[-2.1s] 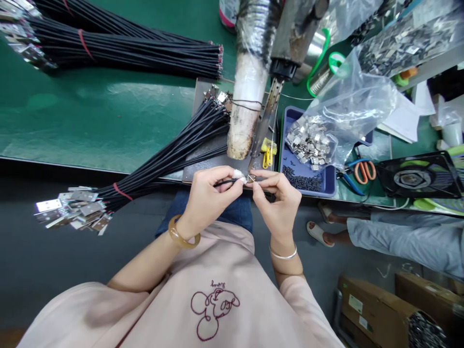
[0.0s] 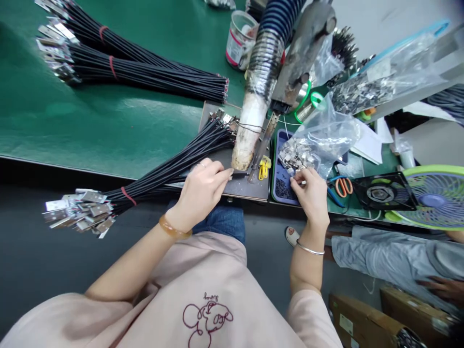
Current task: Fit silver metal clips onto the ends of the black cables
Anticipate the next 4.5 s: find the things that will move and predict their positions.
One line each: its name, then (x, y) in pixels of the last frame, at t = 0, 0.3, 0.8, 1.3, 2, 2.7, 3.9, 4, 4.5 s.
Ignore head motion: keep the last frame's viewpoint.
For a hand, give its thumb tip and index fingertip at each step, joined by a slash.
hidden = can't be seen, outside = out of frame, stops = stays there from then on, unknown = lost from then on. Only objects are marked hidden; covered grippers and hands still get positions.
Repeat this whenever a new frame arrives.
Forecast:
black cable: hidden (184, 178) (224, 199) (224, 197) (226, 197) (225, 195) (226, 188) stops
silver metal clip: hidden (296, 179) (299, 182) (249, 189) (252, 190) (254, 190) (253, 180) stops
thin solder wire: (287, 131) (287, 130) (288, 134) (279, 147) (264, 170) (264, 170) (266, 162) stops
left hand: (229, 175)/(232, 177) (234, 191)/(242, 190) (239, 195)/(241, 197) (244, 196)/(245, 200) (245, 196)/(244, 200) (245, 193)/(243, 198) (245, 186)/(247, 187) (245, 187)/(248, 188) (244, 190)/(244, 198)
right hand: (294, 180)/(294, 183) (294, 182)/(295, 186) (297, 184)/(300, 190) (252, 194)/(250, 195) (260, 198)/(259, 198) (261, 199)/(262, 199) (251, 195)/(250, 198) (250, 195)/(249, 199) (251, 197)/(251, 202)

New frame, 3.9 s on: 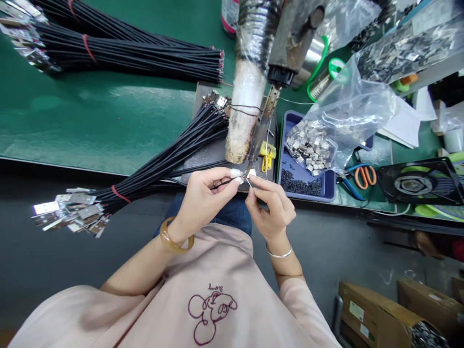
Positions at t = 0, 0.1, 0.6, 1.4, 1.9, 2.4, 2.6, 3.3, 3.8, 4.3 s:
left hand: (242, 181)/(245, 182) (242, 182)/(246, 183) (241, 186)/(241, 194) (239, 182)/(250, 181) (239, 184)/(248, 185) (240, 185)/(243, 190) (241, 184)/(242, 189) (241, 183)/(250, 185) (241, 180)/(249, 183) (241, 185)/(245, 189)

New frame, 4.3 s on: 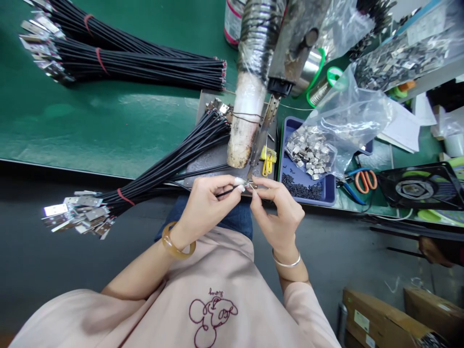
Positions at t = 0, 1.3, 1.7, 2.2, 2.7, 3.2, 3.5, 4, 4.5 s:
black cable: (225, 192) (224, 194) (224, 201) (220, 201) (228, 199) (224, 194) stops
silver metal clip: (250, 185) (251, 188) (249, 196) (247, 191) (252, 201) (249, 183) (248, 186) (248, 185) (252, 190)
thin solder wire: (266, 159) hidden hidden hidden (294, 129) hidden hidden hidden hidden
left hand: (242, 188)/(246, 192) (243, 191)/(245, 194) (240, 197)/(237, 207) (237, 198)/(234, 212) (246, 201)/(246, 207) (242, 191)/(240, 193) (243, 193)/(239, 196) (243, 193)/(238, 198) (243, 190)/(242, 196)
right hand: (255, 195)/(250, 198) (256, 192)/(257, 196) (254, 192)/(255, 196) (243, 201)/(242, 201) (292, 170)/(294, 172) (266, 191)/(265, 191) (254, 185)/(249, 192) (247, 187)/(250, 200) (274, 195)/(276, 190)

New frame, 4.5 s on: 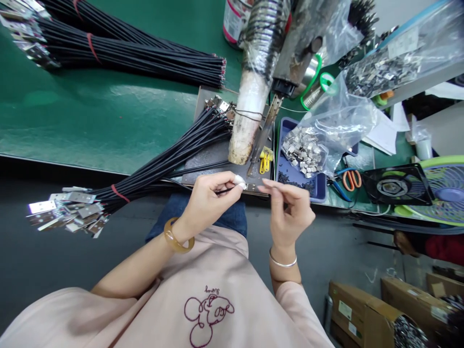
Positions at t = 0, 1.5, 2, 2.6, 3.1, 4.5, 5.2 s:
black cable: (223, 189) (226, 204) (220, 196) (190, 171) hidden hidden hidden
black cable: hidden (201, 168) (201, 168) (215, 180) (227, 189) (225, 189) (225, 184)
silver metal clip: (252, 187) (247, 204) (245, 198) hidden hidden hidden hidden
silver metal clip: hidden hidden (292, 171) (292, 174) (260, 183) (252, 187) (252, 177)
thin solder wire: hidden (294, 142) (292, 123) (291, 120) (271, 153) stops
left hand: (243, 186)/(242, 192) (239, 202)/(238, 209) (239, 194)/(231, 209) (233, 167)/(236, 172) (237, 188)/(240, 195) (244, 189)/(242, 196) (244, 184)/(244, 189)
right hand: (273, 191)/(275, 186) (303, 177)/(306, 178) (293, 171)/(294, 176) (294, 174)/(296, 181) (266, 191)/(263, 193) (258, 197)/(258, 196) (253, 191)/(254, 195)

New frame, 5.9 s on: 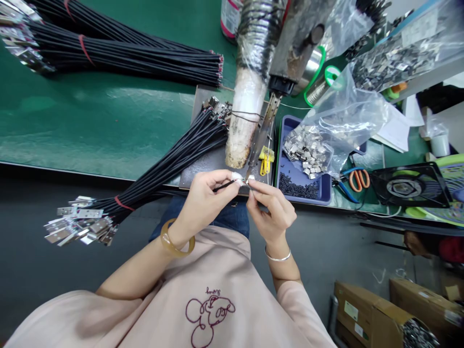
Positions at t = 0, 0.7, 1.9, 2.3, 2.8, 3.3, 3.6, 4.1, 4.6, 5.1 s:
black cable: (223, 186) (223, 190) (223, 186) (223, 185) (224, 186) (223, 192) (222, 191) (222, 187) (224, 192) (220, 201)
silver metal clip: (251, 179) (250, 184) (249, 183) (249, 183) (249, 185) (248, 188) (246, 186) (246, 182) (247, 186) (244, 200)
left hand: (242, 183)/(243, 190) (241, 189)/(242, 198) (241, 186)/(241, 197) (240, 187)/(242, 195) (241, 186)/(238, 199) (242, 191)/(242, 193) (244, 190)/(246, 192) (242, 186)/(243, 187) (241, 189)/(242, 194) (237, 202)/(239, 207)

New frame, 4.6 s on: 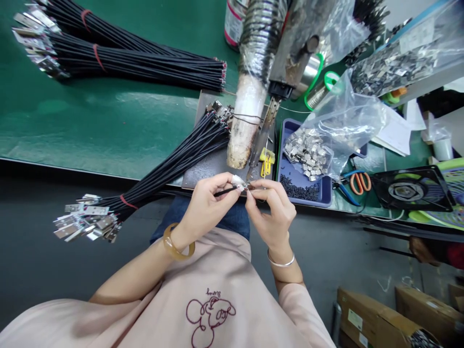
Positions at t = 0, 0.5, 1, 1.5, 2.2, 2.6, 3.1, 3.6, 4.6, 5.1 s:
black cable: (225, 191) (221, 200) (223, 205) (229, 200) (226, 192) (226, 194) (226, 195) (227, 196) (225, 192) (226, 190)
silver metal clip: (248, 187) (244, 200) (247, 194) (252, 198) (251, 186) (249, 186) (249, 185) (249, 187) (250, 192) (246, 186)
thin solder wire: (264, 162) (265, 162) (278, 144) (288, 130) hidden hidden hidden hidden hidden hidden
left hand: (242, 189)/(242, 194) (237, 201)/(239, 206) (233, 205)/(238, 209) (244, 202)/(245, 204) (241, 193)/(237, 196) (239, 196)/(235, 198) (238, 196)/(236, 198) (238, 196)/(234, 200) (242, 192)/(242, 196) (243, 187)/(240, 192)
right hand: (251, 194)/(248, 199) (251, 197)/(252, 199) (246, 205)/(248, 206) (289, 173)/(287, 176) (255, 194)/(252, 194) (252, 190)/(246, 196) (251, 189)/(246, 196) (251, 187)/(249, 201) (257, 198)/(256, 197) (251, 190)/(250, 192)

